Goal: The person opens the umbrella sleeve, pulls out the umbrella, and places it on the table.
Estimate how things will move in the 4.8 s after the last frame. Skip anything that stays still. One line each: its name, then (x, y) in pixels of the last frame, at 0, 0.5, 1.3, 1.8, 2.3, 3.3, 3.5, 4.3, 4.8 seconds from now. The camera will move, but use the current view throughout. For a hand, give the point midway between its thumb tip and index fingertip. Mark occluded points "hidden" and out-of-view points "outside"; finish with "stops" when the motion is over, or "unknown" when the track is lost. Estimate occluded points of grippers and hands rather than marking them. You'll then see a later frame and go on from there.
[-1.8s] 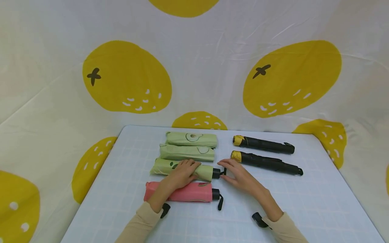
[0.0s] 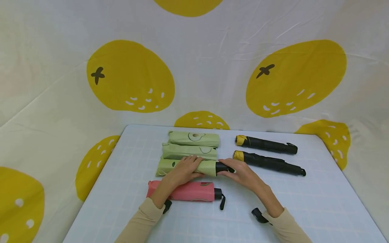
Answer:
black folded umbrella with pink tip: (222, 167) (225, 166) (230, 167) (230, 169) (229, 170) (231, 170) (231, 170) (232, 172) (232, 174)
right hand: (220, 171) (229, 170) (236, 170) (226, 171) (224, 171) (231, 173) (229, 173) (224, 173) (223, 174)

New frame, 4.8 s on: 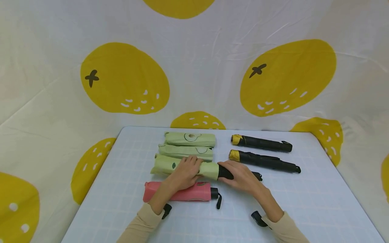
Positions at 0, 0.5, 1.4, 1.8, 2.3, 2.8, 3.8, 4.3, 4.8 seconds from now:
black folded umbrella with pink tip: (227, 173) (229, 173) (242, 173) (251, 173) (260, 173) stops
left hand: (202, 170) (202, 171) (194, 168) (194, 169) (196, 168) (197, 169) (199, 184) (199, 191) (198, 194)
right hand: (219, 173) (221, 175) (237, 174) (246, 174) (254, 174) (253, 174) (233, 183) (222, 188) (214, 193)

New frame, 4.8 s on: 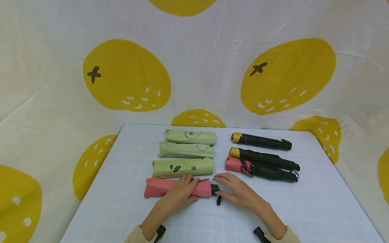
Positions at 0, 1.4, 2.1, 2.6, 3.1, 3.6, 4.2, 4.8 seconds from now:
pink umbrella sleeve: (179, 188) (182, 187) (186, 187) stops
black folded umbrella with yellow and red tip: (215, 190) (220, 185) (224, 184) (227, 183) (231, 182) (230, 183) stops
left hand: (198, 191) (199, 189) (198, 188) (197, 189) (192, 189) stops
right hand: (215, 189) (220, 188) (222, 187) (221, 185) (229, 184) (230, 186) (222, 190) (225, 187)

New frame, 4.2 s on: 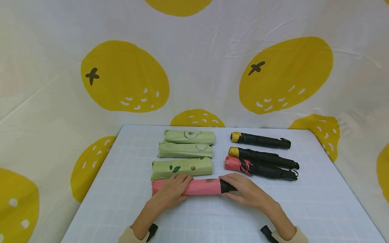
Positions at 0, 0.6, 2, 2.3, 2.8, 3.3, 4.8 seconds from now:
pink umbrella sleeve: (186, 188) (185, 187) (183, 188) (180, 187) stops
black folded umbrella with yellow and red tip: (229, 186) (227, 185) (229, 187) (231, 187) (240, 187) (249, 186) (260, 184)
left hand: (189, 191) (188, 189) (186, 190) (183, 188) (181, 188) (181, 188) (182, 182)
right hand: (222, 189) (224, 187) (226, 188) (232, 189) (243, 190) (253, 189) (270, 184)

